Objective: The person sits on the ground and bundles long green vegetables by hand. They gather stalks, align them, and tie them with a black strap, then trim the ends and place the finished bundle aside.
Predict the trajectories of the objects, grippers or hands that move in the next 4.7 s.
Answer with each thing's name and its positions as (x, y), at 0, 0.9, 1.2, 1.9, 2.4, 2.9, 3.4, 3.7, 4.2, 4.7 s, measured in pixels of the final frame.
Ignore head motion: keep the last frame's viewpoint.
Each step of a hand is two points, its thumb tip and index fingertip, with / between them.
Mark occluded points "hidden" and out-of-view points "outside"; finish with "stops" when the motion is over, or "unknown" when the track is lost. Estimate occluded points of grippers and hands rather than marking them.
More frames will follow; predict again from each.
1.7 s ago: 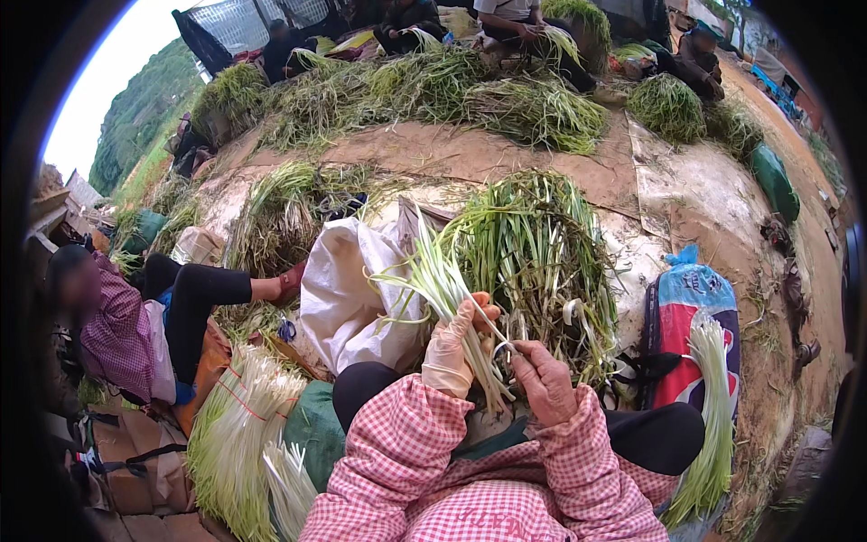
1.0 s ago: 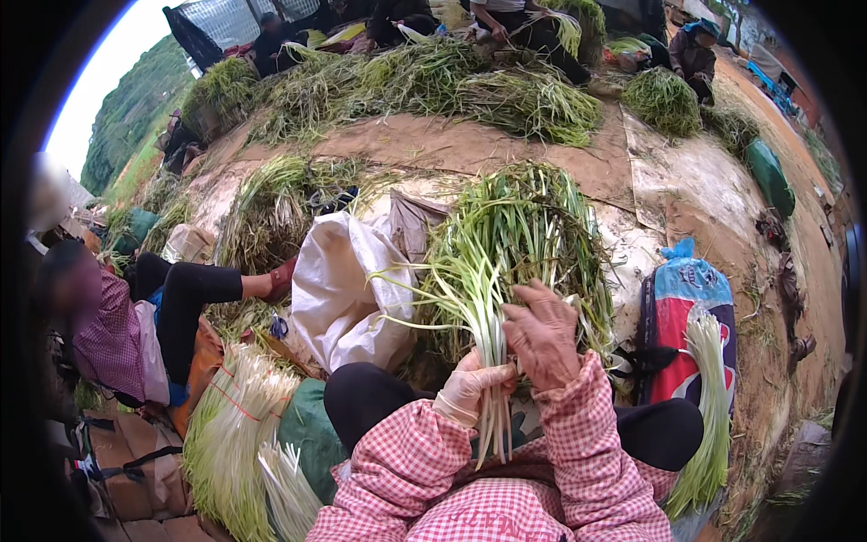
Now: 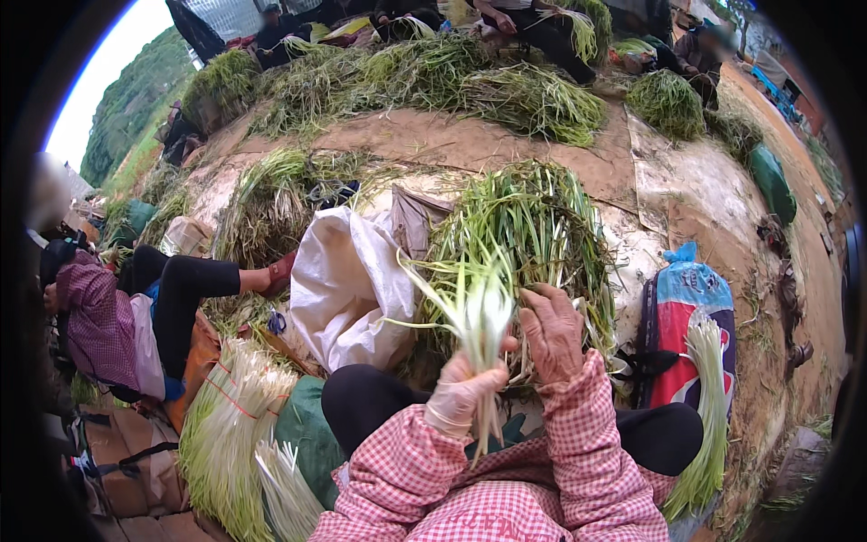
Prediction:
bunch of peeled pale green stalks: (480, 329) (446, 290) (462, 272) (470, 339) (462, 337) (436, 326) (469, 341) (471, 343) (474, 353) (431, 343)
leafy green stalk: hidden hidden (554, 270) (528, 328) (527, 332) (484, 310) (503, 324) (509, 322) (515, 331) hidden
left hand: (493, 366)/(486, 322) (483, 302)/(475, 296) (492, 298)/(483, 293) (505, 360)/(499, 362) (494, 350)/(494, 354) (463, 327)/(466, 330) (496, 356)/(497, 356) (500, 358)/(499, 360) (506, 368)/(502, 369) (457, 346)/(461, 356)
right hand: (524, 317)/(526, 296) (555, 318)/(553, 306) (552, 321)/(551, 307) (519, 348)/(512, 348) (515, 348)/(510, 353) (513, 377)/(519, 378) (507, 340)/(500, 340) (510, 343)/(505, 335) (550, 300)/(542, 304) (587, 319)/(581, 316)

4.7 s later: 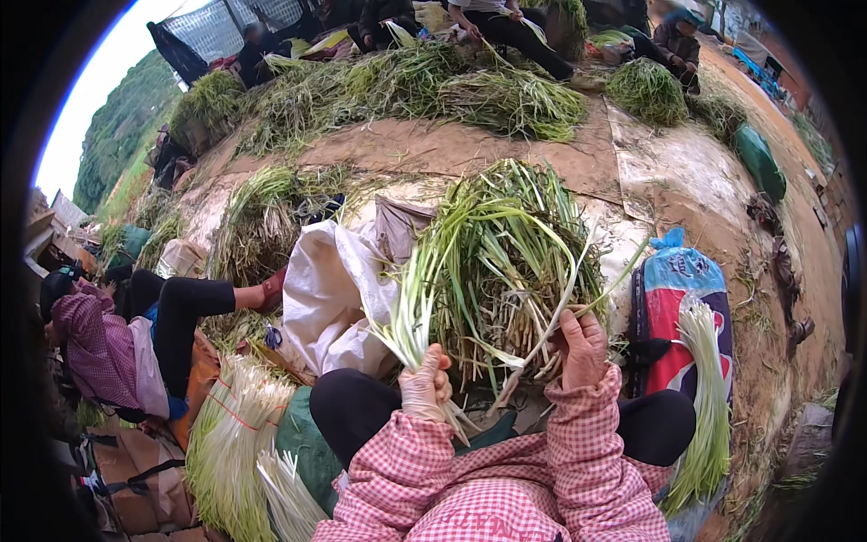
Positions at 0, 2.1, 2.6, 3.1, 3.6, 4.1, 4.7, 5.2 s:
bunch of peeled pale green stalks: (413, 346) (325, 296) (370, 287) (291, 304) (358, 293) (402, 294) (417, 301) (458, 292)
withered leaf strands: hidden (564, 224) (532, 247) (634, 188) hidden hidden hidden hidden
leafy green stalk: hidden hidden hidden hidden hidden (521, 254) (564, 269) (501, 269)
left hand: (438, 347)/(443, 356) (308, 277)/(326, 262) (371, 274)/(386, 271) (268, 284)/(281, 269) (345, 265)/(362, 256) (413, 281)/(425, 280) (428, 287)/(438, 289) (495, 301)/(490, 292)
right hand: (563, 312)/(557, 310) (567, 256)/(569, 253) (571, 255)/(573, 244) (643, 171)/(634, 169) (573, 293)/(580, 290) (558, 291)/(560, 286) (579, 303)/(584, 296) (534, 317)/(525, 314)

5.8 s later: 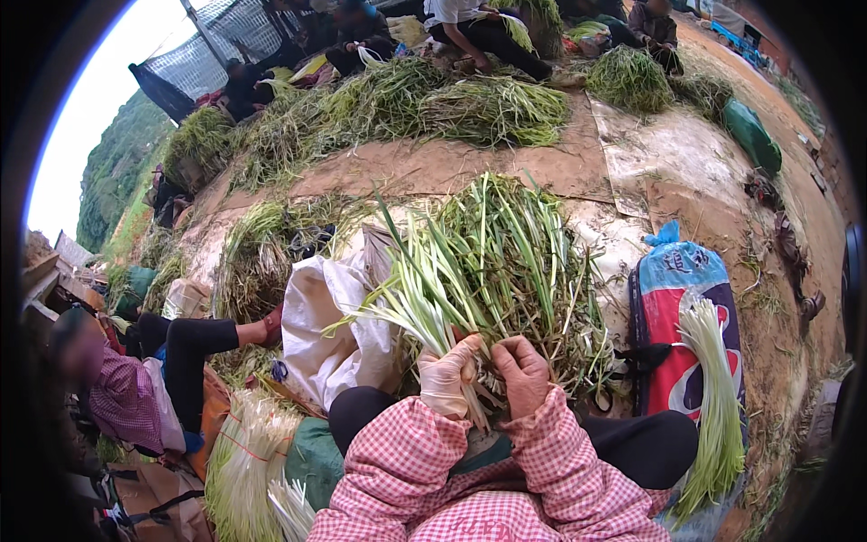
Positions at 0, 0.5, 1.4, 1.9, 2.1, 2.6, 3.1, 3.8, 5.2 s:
bunch of peeled pale green stalks: (435, 332) (413, 327) (466, 325) (463, 337) (462, 337) (443, 343) (324, 310) (396, 330) (414, 333)
leafy green stalk: (467, 309) (450, 324) (524, 298) (507, 317) (503, 318) hidden hidden hidden hidden
left hand: (470, 332)/(462, 330) (449, 329)/(451, 320) (514, 349)/(508, 335) (501, 358)/(499, 353) (499, 358)/(495, 353) (464, 345)/(473, 342) (320, 285)/(332, 279) (408, 309)/(417, 310) (444, 324)/(450, 320)
right hand: (499, 346)/(495, 349) (563, 321)/(563, 308) (540, 300)/(537, 302) (611, 285)/(603, 289) (509, 354)/(510, 350) (480, 362)/(473, 329) (571, 324)/(572, 308) (478, 375)/(485, 365) (532, 334)/(537, 323)

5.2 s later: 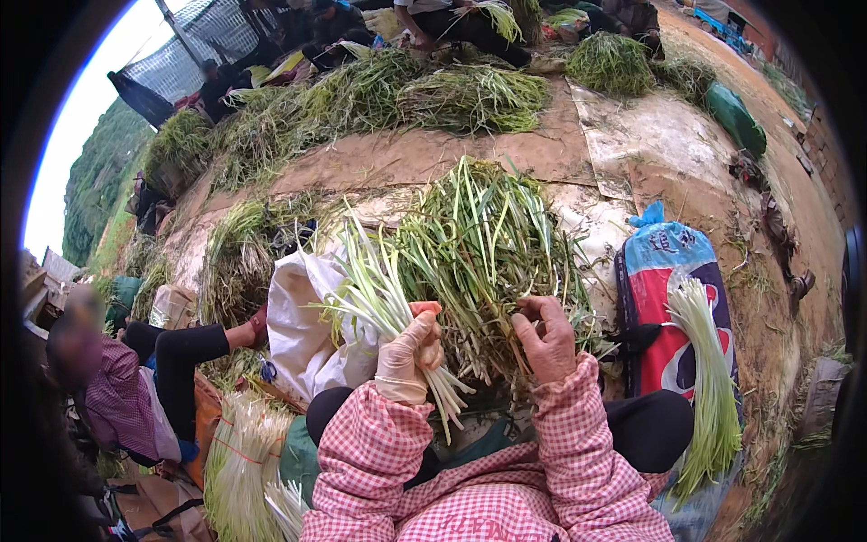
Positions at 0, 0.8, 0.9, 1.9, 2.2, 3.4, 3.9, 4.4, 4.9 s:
bunch of peeled pale green stalks: (397, 322) (435, 323) (435, 323) (423, 315) (425, 316) (452, 328) (448, 322) (363, 316) (403, 326)
leafy green stalk: (496, 298) (498, 307) (499, 307) (483, 300) (503, 301) (498, 313) (500, 311) (413, 313) (436, 294)
left hand: (427, 312)/(433, 307) (478, 333)/(473, 323) (476, 333)/(472, 323) (462, 321)/(463, 317) (466, 324)/(468, 320) (493, 354)/(483, 343) (483, 341)/(479, 337) (374, 291)/(382, 294) (433, 323)/(440, 317)
right hand: (518, 318)/(522, 307) (512, 329)/(504, 324) (516, 326)/(507, 320) (483, 353)/(483, 348) (503, 336)/(499, 332) (517, 334)/(508, 325) (494, 345)/(485, 337) (525, 348)/(523, 349) (494, 346)/(491, 329)

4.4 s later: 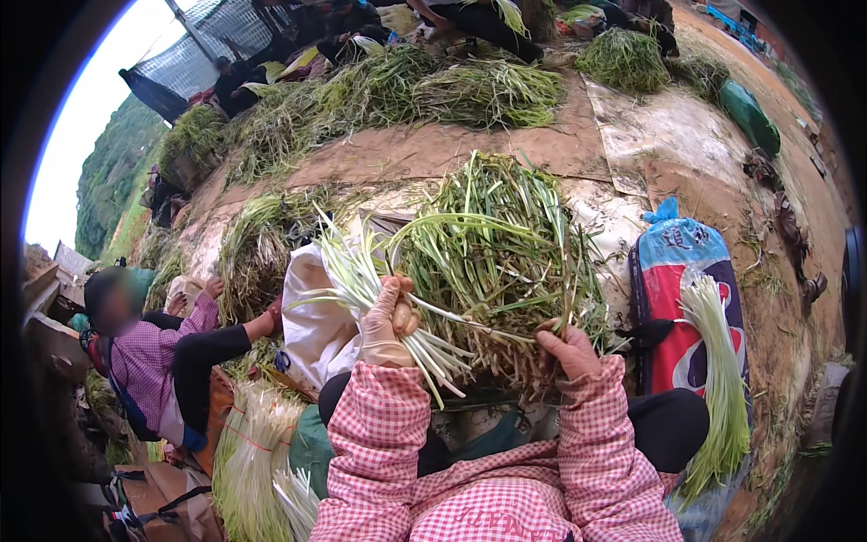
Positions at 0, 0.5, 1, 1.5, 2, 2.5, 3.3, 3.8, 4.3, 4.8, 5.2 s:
bunch of peeled pale green stalks: (377, 304) (417, 313) (431, 312) (412, 301) (297, 309) (376, 318) (391, 311) (401, 304) (416, 310) (412, 309) (428, 308)
leafy green stalk: (427, 301) (450, 282) (451, 266) hidden hidden hidden hidden hidden hidden hidden hidden
leafy green stalk: hidden hidden hidden hidden hidden hidden (502, 293) (463, 303) (479, 298) (463, 292) (469, 292)
left hand: (389, 279)/(397, 282) (446, 311)/(453, 305) (466, 321)/(471, 325) (431, 291)/(446, 295) (259, 284)/(274, 281) (369, 289)/(386, 290) (417, 300)/(423, 298) (432, 297)/(431, 289) (448, 306)/(441, 293) (444, 306)/(438, 294) (469, 316)/(464, 306)
right hand: (536, 339)/(534, 340) (506, 334)/(503, 318) (502, 313)/(498, 318) (465, 340)/(466, 317) (565, 311)/(572, 299) (458, 358)/(460, 344) (512, 324)/(509, 309) (486, 358)/(487, 345) (489, 331)/(489, 332) (475, 333)/(475, 332) (495, 326)/(499, 328)

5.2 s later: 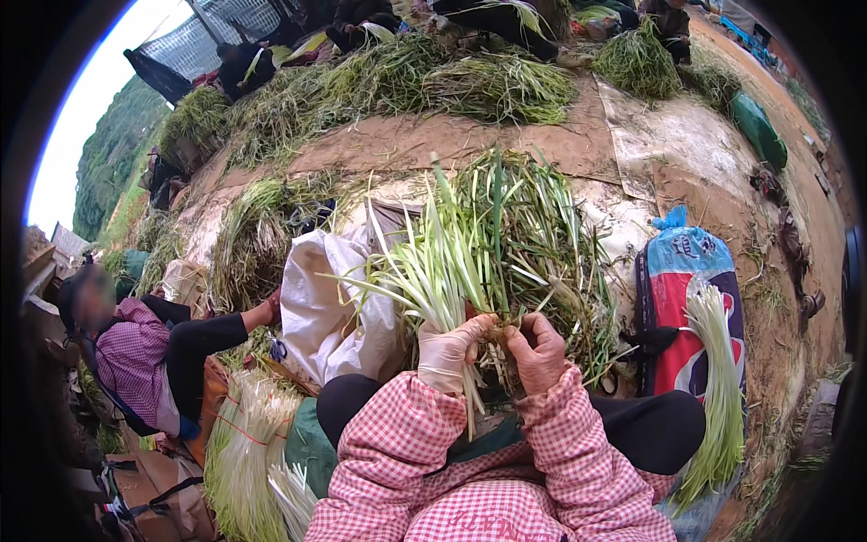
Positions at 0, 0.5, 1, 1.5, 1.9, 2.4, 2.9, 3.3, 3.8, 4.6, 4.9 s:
bunch of peeled pale green stalks: (442, 306) (427, 301) (447, 309) (458, 311) (461, 310) (453, 306) (413, 296) (473, 286) (358, 254) (399, 324) (410, 339)
leafy green stalk: (485, 291) (473, 294) (503, 301) (502, 295) (519, 308) (507, 299) hidden hidden hidden hidden hidden
left hand: (485, 317)/(480, 305) (465, 305)/(460, 292) (489, 325)/(486, 305) (496, 324)/(492, 314) (502, 318)/(497, 311) (493, 313)/(491, 302) (446, 295)/(444, 290) (515, 306)/(508, 296) (341, 225)/(363, 222) (383, 292)/(398, 288) (403, 307)/(415, 301)
right hand: (510, 327)/(513, 329) (583, 302)/(595, 281) (632, 265)/(644, 246) (514, 317)/(510, 308) (535, 306)/(534, 295) (506, 335)/(508, 327) (611, 256)/(609, 252) (535, 267)/(536, 246) (551, 299)/(549, 295) (509, 371)/(507, 345) (532, 357)/(516, 346)

